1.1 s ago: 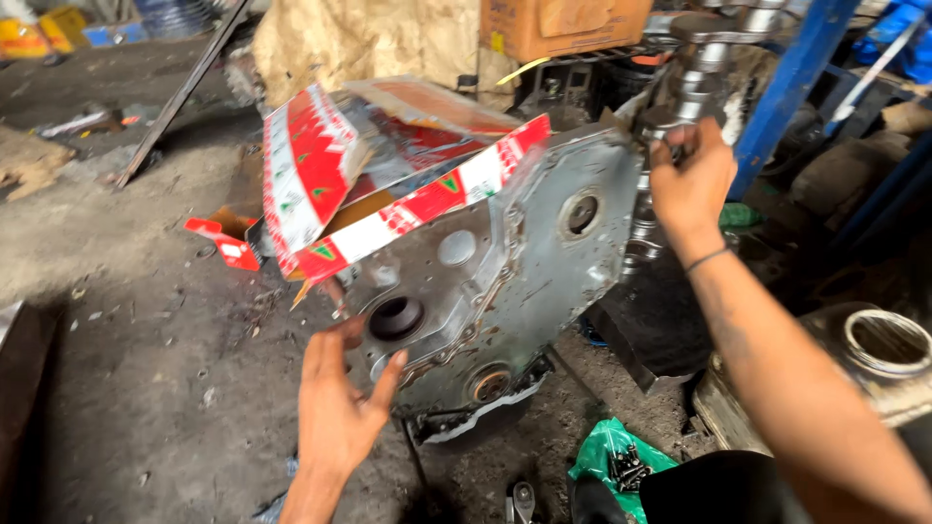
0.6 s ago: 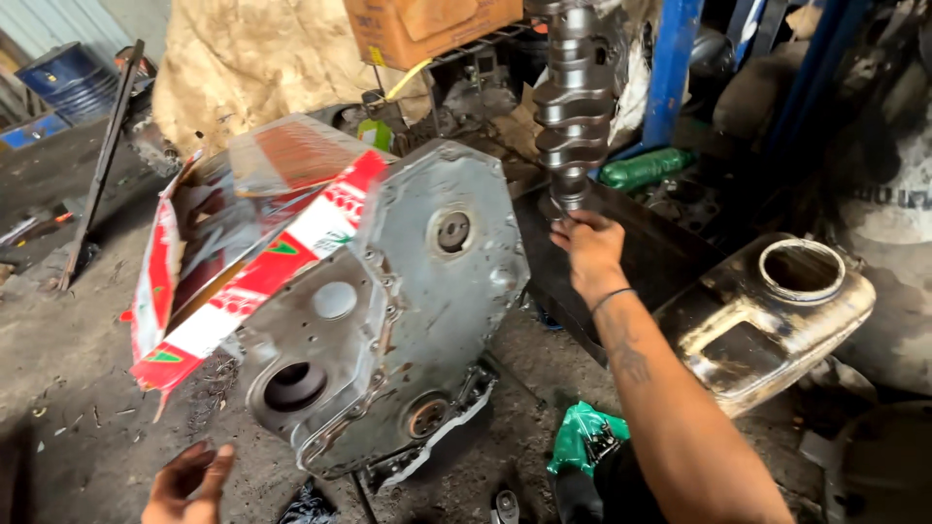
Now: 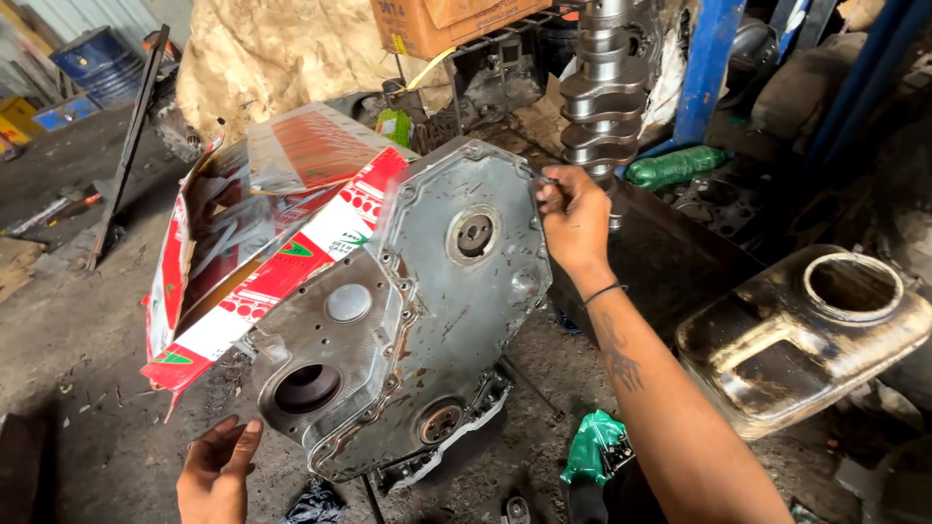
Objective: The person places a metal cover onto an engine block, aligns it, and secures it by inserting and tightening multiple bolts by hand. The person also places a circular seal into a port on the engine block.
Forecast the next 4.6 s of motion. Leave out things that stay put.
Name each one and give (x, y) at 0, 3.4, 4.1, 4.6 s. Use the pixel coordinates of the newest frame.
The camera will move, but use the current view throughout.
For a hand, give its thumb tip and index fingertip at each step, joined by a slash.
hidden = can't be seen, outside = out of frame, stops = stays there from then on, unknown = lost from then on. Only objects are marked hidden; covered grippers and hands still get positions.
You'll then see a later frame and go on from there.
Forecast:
steel bolt: (545, 180) (561, 220) (566, 241) (465, 271)
left hand: (255, 427)/(234, 426) (300, 496)/(279, 492) (278, 494)/(264, 490) (281, 496)/(264, 489)
right hand: (548, 187)/(546, 173) (569, 227)/(568, 217) (579, 250)/(579, 239) (477, 286)/(482, 273)

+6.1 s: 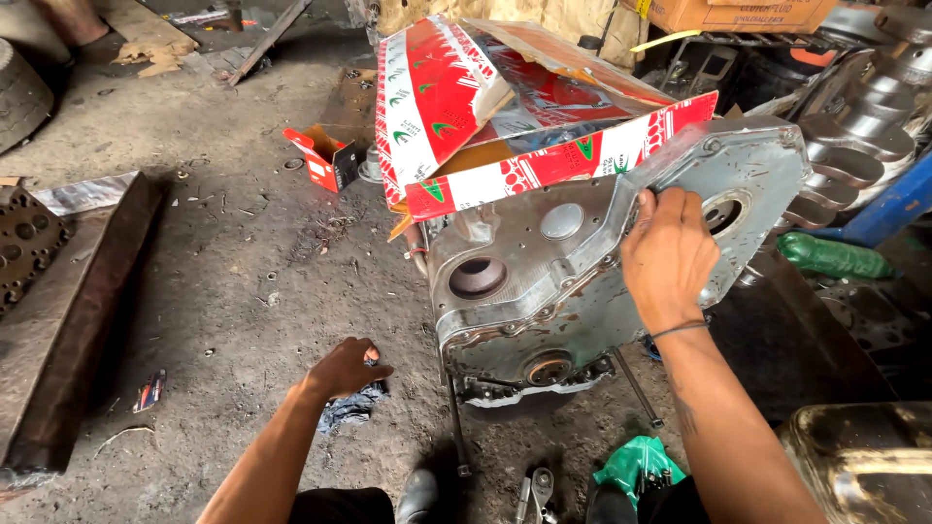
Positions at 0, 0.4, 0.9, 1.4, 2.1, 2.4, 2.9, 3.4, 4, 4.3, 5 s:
left hand: (390, 372)/(374, 358) (392, 368)/(377, 356) (392, 367)/(377, 354) (391, 366)/(375, 355) (392, 368)/(377, 357) (391, 368)/(377, 356) (389, 369)/(374, 357) (391, 368)/(374, 355) (392, 368)/(375, 358) (393, 367)/(375, 357) (499, 299)/(483, 265)

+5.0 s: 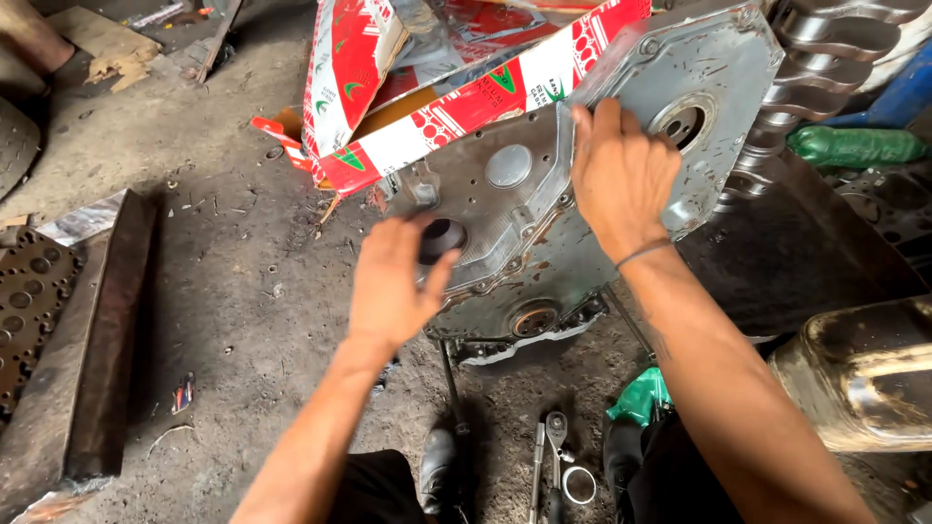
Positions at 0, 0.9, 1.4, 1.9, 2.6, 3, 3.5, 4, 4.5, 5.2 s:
green plastic bag of bolts: (641, 397) (641, 397) (641, 397) (641, 397) (664, 443) (680, 436) (692, 425) (654, 424) (516, 420) (533, 523)
right hand: (578, 121)/(602, 129) (551, 155)/(565, 142) (585, 235)/(586, 202) (727, 446)/(750, 461) (715, 455)/(745, 467) (731, 436)/(731, 444) (740, 416)/(744, 425) (712, 406)/(721, 407) (662, 424)/(672, 369) (583, 490)/(583, 462)

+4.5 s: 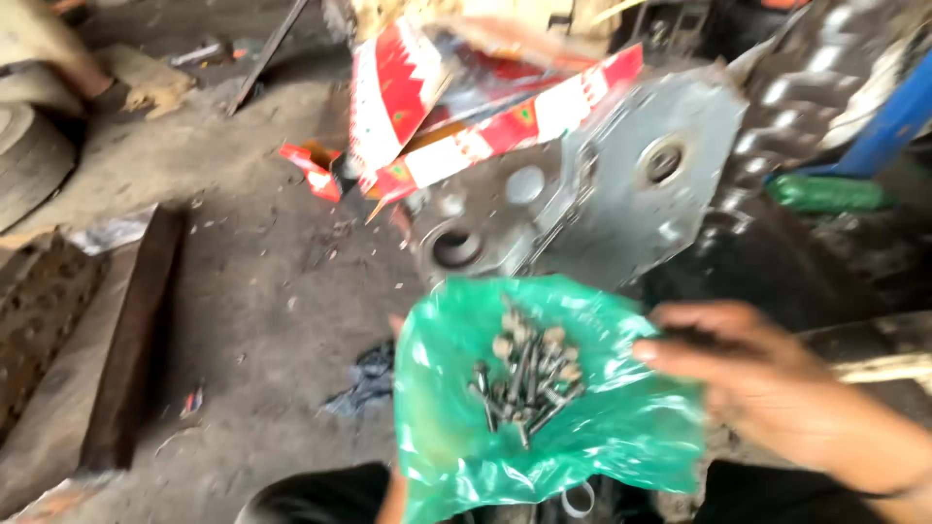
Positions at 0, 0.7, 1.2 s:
green plastic bag of bolts: (542, 393) (521, 478) (543, 460)
left hand: (382, 322)/(463, 306) (430, 421)/(489, 390) (459, 412)/(512, 393)
right hand: (656, 364)/(664, 335) (600, 417)/(599, 401) (551, 416)/(536, 393)

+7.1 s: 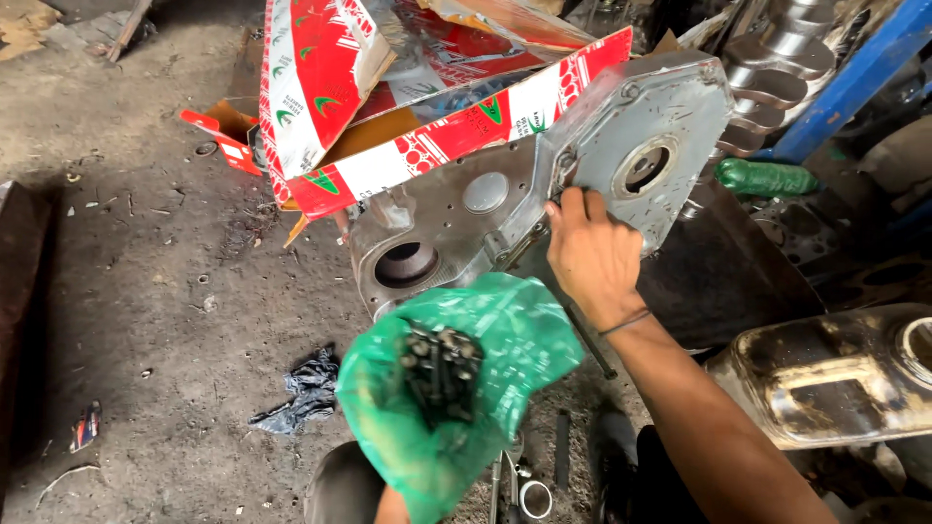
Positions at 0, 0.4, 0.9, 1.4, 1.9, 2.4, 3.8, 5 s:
green plastic bag of bolts: (449, 381) (373, 383) (386, 348) (422, 341) (445, 356) (515, 497) (496, 473) (504, 433)
handful of dark bolts: hidden hidden hidden hidden hidden hidden (512, 486) (492, 429)
left hand: (350, 503)/(387, 483) (358, 406)/(406, 384) (309, 301)/(373, 276) (333, 313)/(410, 283) (351, 316)/(435, 275) (424, 422)/(494, 414) (383, 433)/(474, 411) (400, 417)/(492, 394)
right hand: (548, 208)/(569, 215) (550, 210)/(573, 213) (553, 214)/(576, 208) (559, 208)/(583, 214) (560, 224)/(539, 258) (530, 452)/(515, 421) (532, 500)/(525, 473) (483, 454)/(503, 437)

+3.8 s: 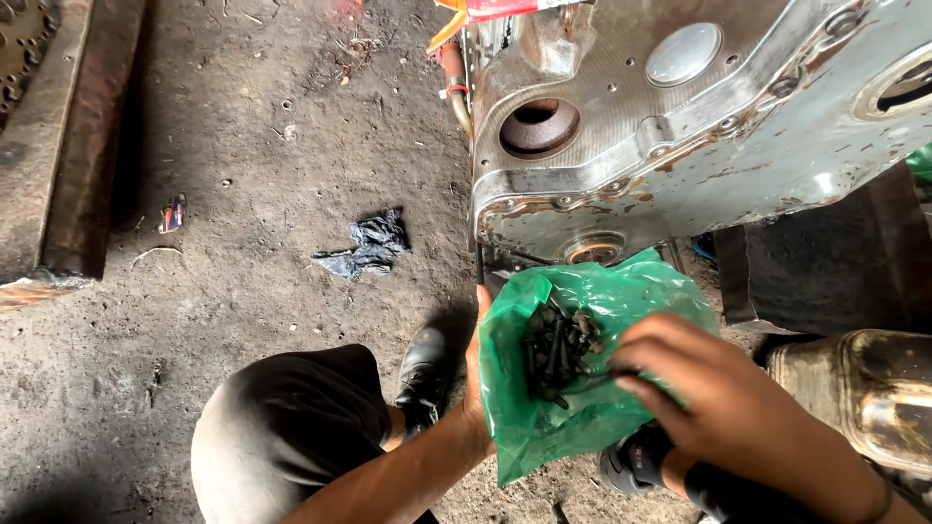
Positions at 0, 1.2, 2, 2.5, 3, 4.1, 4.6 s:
green plastic bag of bolts: (580, 361) (603, 326) (616, 328) (604, 339) (609, 359) (597, 400) (516, 433)
handful of dark bolts: (600, 378) (581, 319) (578, 320) (714, 284) (626, 297) (719, 314) (750, 357)
left hand: (472, 286)/(568, 296) (494, 276)/(599, 283) (503, 280)/(598, 282) (496, 265)/(611, 279) (507, 279)/(619, 284) (512, 322)/(589, 337) (491, 380)/(515, 399)
right hand: (619, 398)/(619, 371) (566, 340)/(589, 331) (555, 339)/(570, 314) (764, 268)/(709, 291) (606, 299)/(621, 289) (699, 315)/(684, 315) (724, 370)/(717, 371)

